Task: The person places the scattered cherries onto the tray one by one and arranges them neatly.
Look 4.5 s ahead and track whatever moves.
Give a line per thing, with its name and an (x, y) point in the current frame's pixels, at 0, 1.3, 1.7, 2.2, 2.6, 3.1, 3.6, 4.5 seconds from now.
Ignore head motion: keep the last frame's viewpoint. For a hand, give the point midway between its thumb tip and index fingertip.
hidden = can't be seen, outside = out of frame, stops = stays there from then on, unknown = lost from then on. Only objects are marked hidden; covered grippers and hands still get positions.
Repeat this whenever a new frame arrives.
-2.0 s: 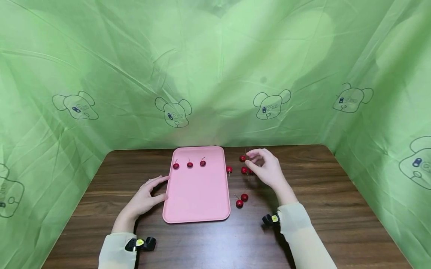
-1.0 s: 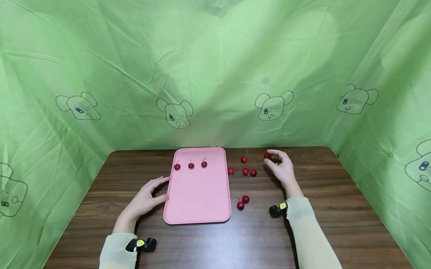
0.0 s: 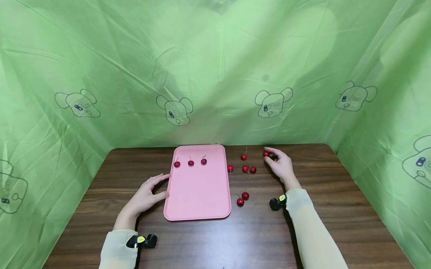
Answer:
red cherry with stem: (266, 154) (262, 161) stops
right hand: (266, 153) (261, 162) stops

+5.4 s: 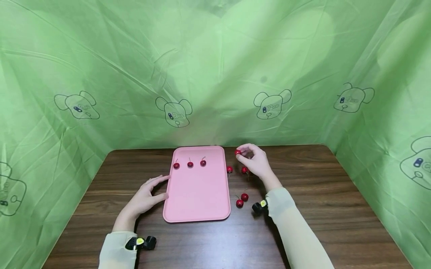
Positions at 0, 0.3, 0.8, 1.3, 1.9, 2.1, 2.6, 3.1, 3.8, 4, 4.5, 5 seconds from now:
red cherry with stem: (238, 152) (225, 155) (216, 159) (216, 161) stops
right hand: (236, 153) (223, 155) (214, 160) (214, 162) (213, 163) (214, 163) (213, 162) (215, 163) (220, 160) (227, 160) (248, 161) (255, 165)

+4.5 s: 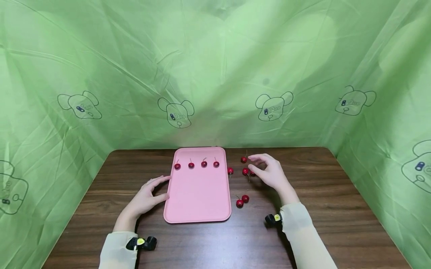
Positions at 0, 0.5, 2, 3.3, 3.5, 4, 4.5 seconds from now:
right hand: (249, 163) (256, 166) (253, 173) stops

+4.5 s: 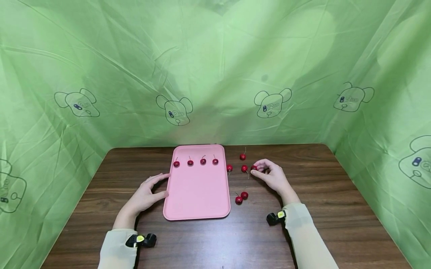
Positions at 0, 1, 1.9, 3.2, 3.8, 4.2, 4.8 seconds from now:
red cherry with stem: (254, 168) (254, 166) (240, 162) (178, 171) (175, 177) stops
right hand: (253, 170) (254, 168) (239, 164) (175, 172) (172, 179) (172, 180) (178, 176)

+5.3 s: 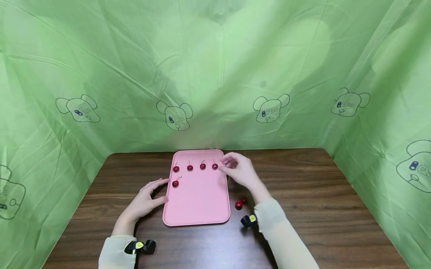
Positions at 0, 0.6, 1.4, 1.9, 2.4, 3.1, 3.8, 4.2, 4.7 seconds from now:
right hand: (219, 165) (250, 167) (244, 174) (242, 176) (243, 178) stops

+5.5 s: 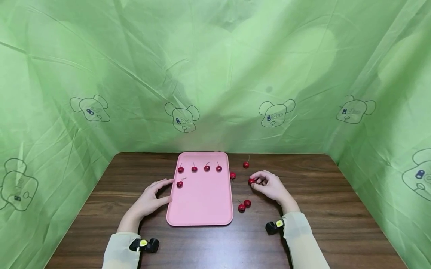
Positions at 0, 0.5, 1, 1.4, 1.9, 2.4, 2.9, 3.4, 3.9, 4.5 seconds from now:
red cherry with stem: (251, 181) (252, 181) (253, 176) (247, 173) (226, 171) (200, 176) (195, 181) stops
right hand: (251, 183) (250, 183) (251, 178) (245, 174) (224, 172) (197, 177) (191, 183) stops

